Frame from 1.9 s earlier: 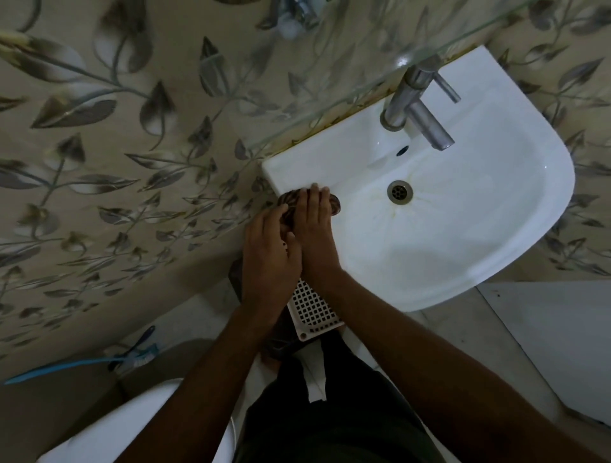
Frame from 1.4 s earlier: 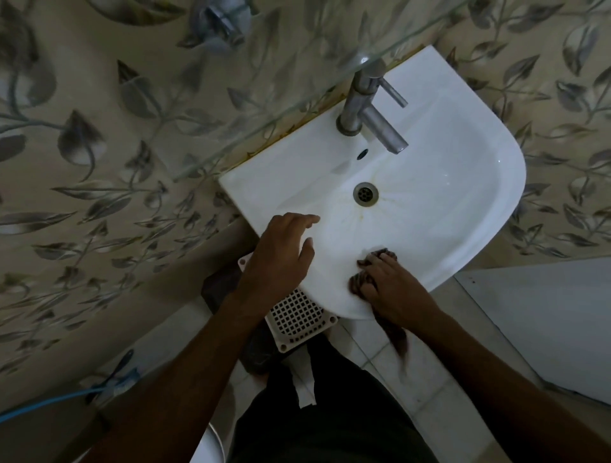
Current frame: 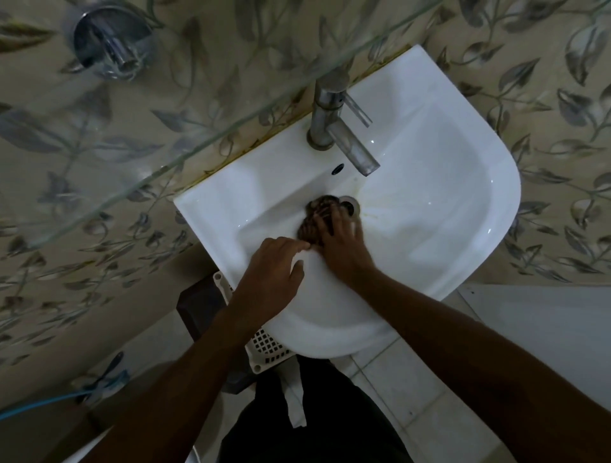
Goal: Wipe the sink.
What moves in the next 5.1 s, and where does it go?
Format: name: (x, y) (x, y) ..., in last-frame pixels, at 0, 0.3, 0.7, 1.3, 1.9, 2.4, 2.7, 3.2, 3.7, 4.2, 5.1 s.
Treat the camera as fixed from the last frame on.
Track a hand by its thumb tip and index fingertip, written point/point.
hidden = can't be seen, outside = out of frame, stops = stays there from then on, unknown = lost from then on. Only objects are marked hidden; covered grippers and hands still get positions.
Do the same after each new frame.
dark patterned rag: (320, 218) (386, 162) (336, 213) (386, 238) (397, 190) (407, 154) (382, 203) (431, 230) (401, 259) (365, 270) (290, 296)
left hand: (300, 261)/(305, 245) (295, 261)/(301, 245) (345, 240)/(346, 222) (366, 238)/(368, 217) (382, 232)/(380, 202) (365, 222)/(357, 184) (379, 223)/(375, 189) (425, 233)/(427, 198) (394, 241)/(399, 209) (347, 255)/(351, 226) (299, 243)/(304, 220)
right hand: (315, 243)/(320, 214) (380, 194)/(388, 163) (338, 251)/(330, 230) (393, 251)/(375, 248) (397, 201)/(422, 172) (410, 168)/(416, 133) (388, 217)/(381, 181) (437, 227)/(433, 215) (408, 263)/(409, 260) (371, 275)/(369, 260) (293, 280)/(288, 275)

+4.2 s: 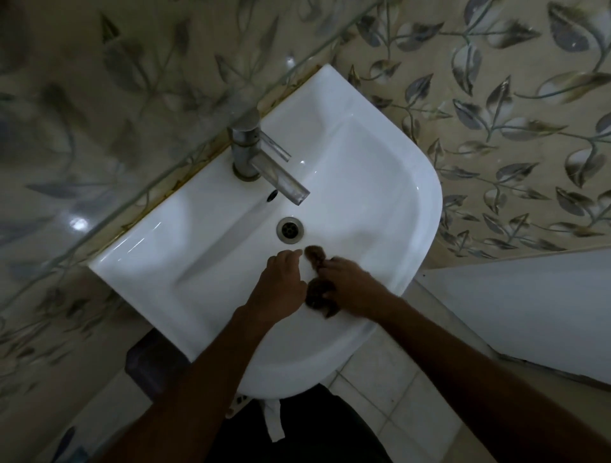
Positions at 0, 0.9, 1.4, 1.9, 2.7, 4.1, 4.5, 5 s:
dark patterned rag: (320, 289) (246, 337) (221, 269) (259, 214) (311, 162) (315, 216) (283, 258) (314, 273)
left hand: (298, 279)/(297, 249) (245, 280)/(248, 254) (192, 260)/(195, 244) (238, 234)/(235, 222) (289, 222)/(286, 206) (296, 258)/(293, 242) (266, 262)/(262, 246) (259, 281)/(264, 269)
right hand: (326, 294)/(322, 278) (247, 319)/(241, 314) (206, 281)/(194, 286) (264, 214)/(254, 219) (323, 151)/(312, 165) (318, 226)/(314, 186) (288, 257)/(274, 234) (327, 269)/(313, 246)

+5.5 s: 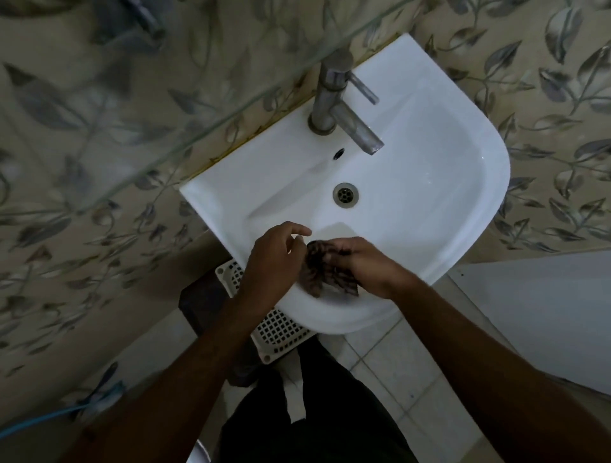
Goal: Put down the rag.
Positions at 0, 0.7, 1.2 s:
dark patterned rag: (327, 269) (204, 320) (253, 307)
left hand: (297, 236)/(308, 233) (173, 331)/(170, 311) (234, 321)/(233, 305)
right hand: (328, 259)/(314, 255) (205, 320)/(201, 300) (262, 298)/(256, 302)

